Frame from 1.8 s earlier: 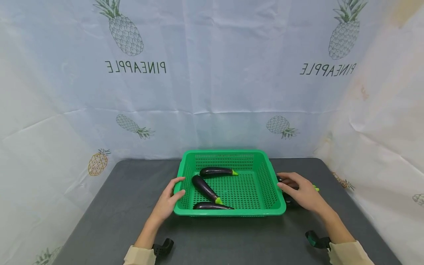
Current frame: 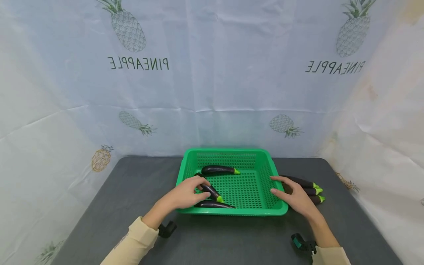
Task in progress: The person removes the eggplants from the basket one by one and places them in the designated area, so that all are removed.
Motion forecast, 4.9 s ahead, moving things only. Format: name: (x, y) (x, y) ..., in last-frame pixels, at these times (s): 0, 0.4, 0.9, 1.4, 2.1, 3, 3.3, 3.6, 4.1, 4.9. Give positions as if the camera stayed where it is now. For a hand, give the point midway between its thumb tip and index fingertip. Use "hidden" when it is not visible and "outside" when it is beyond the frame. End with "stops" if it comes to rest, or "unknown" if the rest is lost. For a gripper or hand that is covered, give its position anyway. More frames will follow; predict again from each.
purple eggplant: (215, 205) (215, 205) (215, 206) (221, 204) (219, 197) (206, 188) (194, 180) (185, 177) (169, 177) (154, 177)
left hand: (210, 193) (213, 199) (222, 203) (223, 206) (218, 195) (202, 185) (190, 180) (179, 176) (163, 175) (147, 174)

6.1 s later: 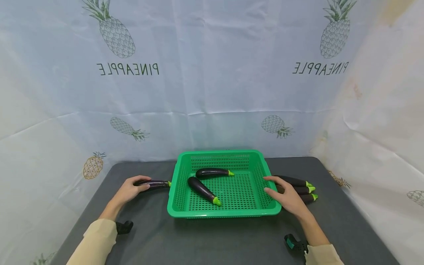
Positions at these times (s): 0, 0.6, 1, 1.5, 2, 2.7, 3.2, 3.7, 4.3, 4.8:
left hand: (148, 185) (151, 185) (150, 180) (158, 171) (173, 169) (199, 179) (205, 187) (206, 193) stops

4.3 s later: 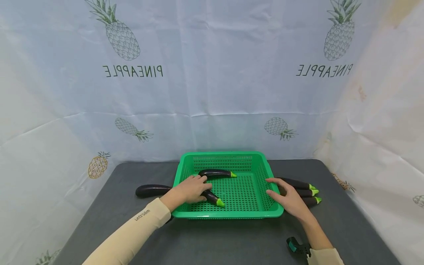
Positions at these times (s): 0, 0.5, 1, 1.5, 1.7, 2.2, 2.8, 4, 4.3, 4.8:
purple eggplant: (207, 194) (207, 192) (203, 190) (195, 185) (189, 183) (169, 180) (154, 184) (157, 200) (158, 201) (150, 202)
left hand: (208, 198) (210, 196) (206, 192) (198, 186) (190, 184) (169, 181) (152, 186) (158, 201) (159, 202) (160, 196)

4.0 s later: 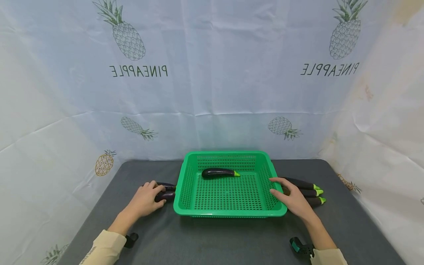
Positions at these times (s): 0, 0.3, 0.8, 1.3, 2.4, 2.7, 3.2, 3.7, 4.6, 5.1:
left hand: (162, 199) (163, 200) (164, 194) (167, 182) (211, 161) (220, 161) (225, 168) (228, 172) (231, 183) (229, 181)

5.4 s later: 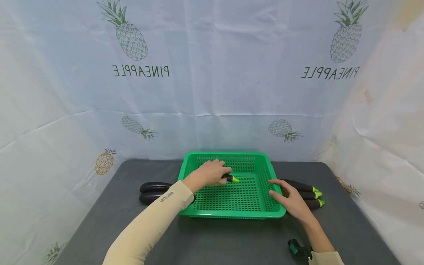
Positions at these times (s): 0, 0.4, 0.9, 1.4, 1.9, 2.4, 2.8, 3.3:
purple eggplant: (221, 177) (216, 174) (209, 171) (195, 169) (181, 167) (167, 163) (161, 164) (160, 169)
left hand: (227, 179) (222, 175) (212, 172) (198, 172) (184, 169) (171, 165) (164, 167) (164, 172)

